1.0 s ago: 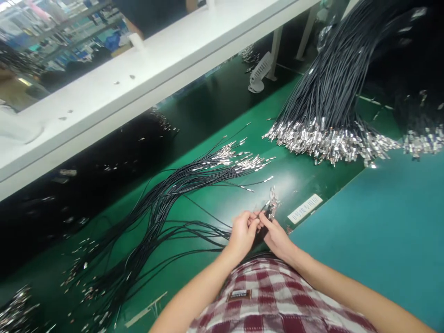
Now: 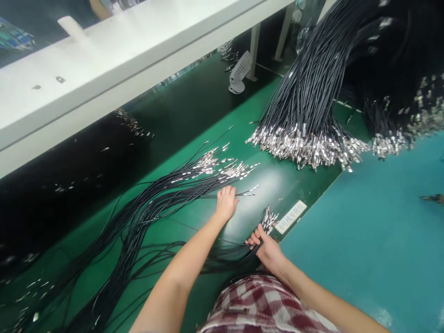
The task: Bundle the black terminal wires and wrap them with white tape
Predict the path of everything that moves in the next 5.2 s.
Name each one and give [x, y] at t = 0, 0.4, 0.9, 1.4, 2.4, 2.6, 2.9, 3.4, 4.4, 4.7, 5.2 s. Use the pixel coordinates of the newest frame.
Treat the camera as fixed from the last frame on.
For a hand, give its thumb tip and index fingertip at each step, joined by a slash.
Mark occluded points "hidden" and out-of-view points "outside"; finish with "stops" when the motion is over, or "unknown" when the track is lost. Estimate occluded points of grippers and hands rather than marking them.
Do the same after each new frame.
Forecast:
bundle of black terminal wires: [214, 255] [198, 256] [202, 258] [205, 248] [194, 255] [191, 264] [190, 262] [203, 257] [184, 255] [199, 260] [191, 252]
left hand: [237, 197]/[237, 192] [246, 238]/[250, 240] [200, 195]/[202, 194] [193, 214]/[196, 216] [245, 268]/[240, 244] [240, 259]/[242, 253] [247, 258]/[242, 256] [214, 211]/[215, 213] [220, 249]/[219, 253] [213, 199]/[214, 192] [225, 228]/[228, 225]
right hand: [258, 221]/[259, 235] [251, 227]/[250, 232] [254, 228]/[256, 242] [252, 220]/[255, 234] [250, 227]/[250, 239] [248, 230]/[245, 231] [252, 224]/[260, 245] [253, 218]/[258, 234] [253, 226]/[251, 234] [250, 223]/[251, 233] [248, 222]/[245, 221]

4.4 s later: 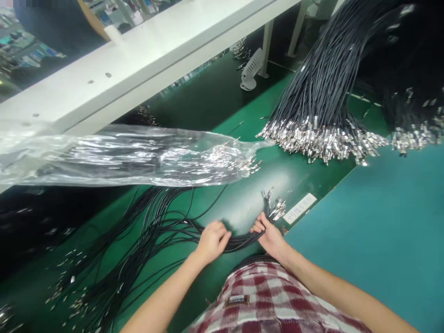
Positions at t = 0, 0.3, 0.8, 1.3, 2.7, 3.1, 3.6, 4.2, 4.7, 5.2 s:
bundle of black terminal wires: [196, 233] [209, 239] [202, 232] [204, 234] [199, 225] [197, 222] [201, 226] [208, 234] stops
left hand: [228, 231]/[227, 235] [222, 189]/[223, 182] [234, 214]/[236, 212] [237, 245]/[243, 244] [229, 203]/[227, 199] [218, 223]/[223, 224] [237, 226]/[240, 224] [221, 188]/[222, 187] [220, 191]/[221, 193] [216, 189]/[220, 186]
right hand: [260, 212]/[258, 220] [257, 209]/[257, 219] [255, 209]/[253, 209] [260, 211]/[254, 214] [256, 211]/[257, 219] [257, 210]/[259, 220] [257, 213]/[255, 215] [256, 212]/[259, 219] stops

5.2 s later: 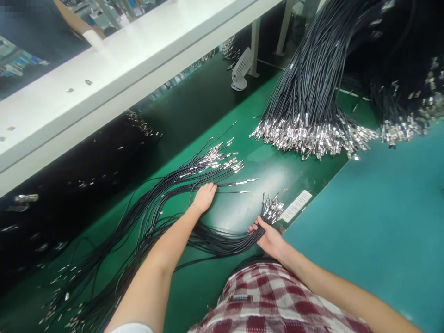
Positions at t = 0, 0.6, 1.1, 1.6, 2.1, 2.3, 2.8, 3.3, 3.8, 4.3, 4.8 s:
bundle of black terminal wires: [205, 239] [207, 240] [201, 234] [199, 233] [205, 237] [201, 234] [210, 235] [196, 228] [198, 230] [210, 235] [195, 228]
left hand: [212, 192]/[217, 189] [218, 205]/[220, 207] [238, 228]/[238, 230] [243, 225]/[244, 230] [254, 230]/[256, 230] [244, 225]/[248, 227] [220, 194]/[222, 195] [231, 219]/[235, 218] [241, 226]/[241, 229] [218, 192]/[219, 192] [222, 211]/[225, 211]
right hand: [255, 215]/[257, 223] [254, 215]/[252, 216] [252, 219]/[253, 218] [253, 220]/[252, 217] [255, 224]/[252, 222] [258, 223]/[255, 226] [258, 217]/[255, 222] [255, 213]/[253, 211] [256, 213]/[262, 225] [257, 210]/[263, 223] [254, 213]/[253, 212]

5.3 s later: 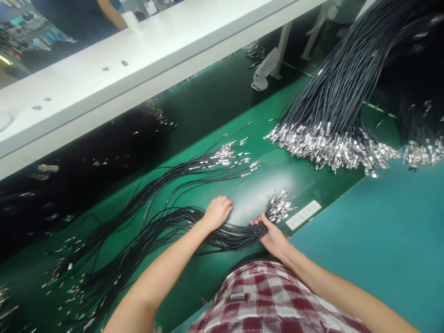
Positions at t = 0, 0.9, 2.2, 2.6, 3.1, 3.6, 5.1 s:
bundle of black terminal wires: [196, 219] [204, 223] [206, 220] [210, 226] [211, 225] [215, 227] [207, 220]
left hand: [232, 207]/[232, 208] [242, 227]/[240, 230] [243, 221]/[246, 221] [215, 182]/[217, 180] [217, 177]/[217, 178] [227, 199]/[228, 201] [213, 186]/[213, 188]
right hand: [259, 213]/[260, 220] [258, 215]/[257, 212] [260, 213]/[258, 211] [260, 213]/[260, 218] [259, 212]/[259, 216] [259, 211]/[258, 212] [258, 209]/[257, 213]

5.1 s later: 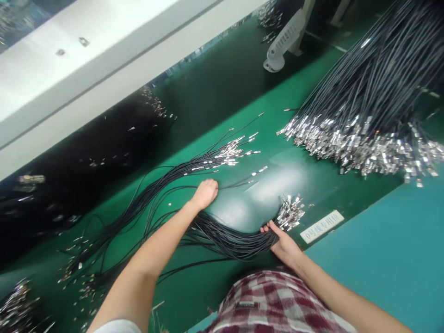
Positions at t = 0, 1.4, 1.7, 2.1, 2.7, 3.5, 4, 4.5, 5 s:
bundle of black terminal wires: [212, 231] [206, 231] [209, 234] [210, 237] [209, 236] [204, 230] [200, 226] [209, 232] [210, 235]
left hand: [217, 191]/[218, 192] [195, 177]/[196, 175] [199, 192]/[200, 192] [203, 210]/[203, 209] [200, 200]/[205, 200] [240, 225]/[242, 232] [244, 219]/[238, 219] [212, 190]/[213, 191] [207, 193]/[208, 193]

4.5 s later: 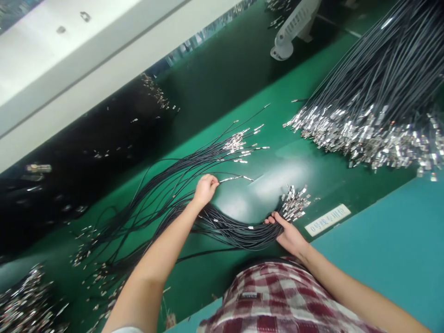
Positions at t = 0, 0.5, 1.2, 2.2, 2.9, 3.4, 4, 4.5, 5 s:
bundle of black terminal wires: [214, 223] [215, 226] [212, 220] [213, 221] [212, 221] [218, 227] [212, 221] [211, 220] [199, 215]
left hand: [217, 182]/[217, 183] [211, 185]/[213, 185] [266, 220]/[268, 225] [253, 221]/[257, 223] [203, 168]/[203, 163] [222, 200]/[224, 200] [242, 237]/[243, 240] [235, 244]/[238, 242] [237, 219]/[231, 218]
right hand: [275, 213]/[274, 216] [275, 213]/[274, 216] [270, 216]/[270, 211] [272, 217]/[271, 213] [272, 214]/[271, 214] [272, 215]/[271, 214] [275, 215]/[270, 213] [273, 214]/[271, 206] [273, 214]/[273, 214]

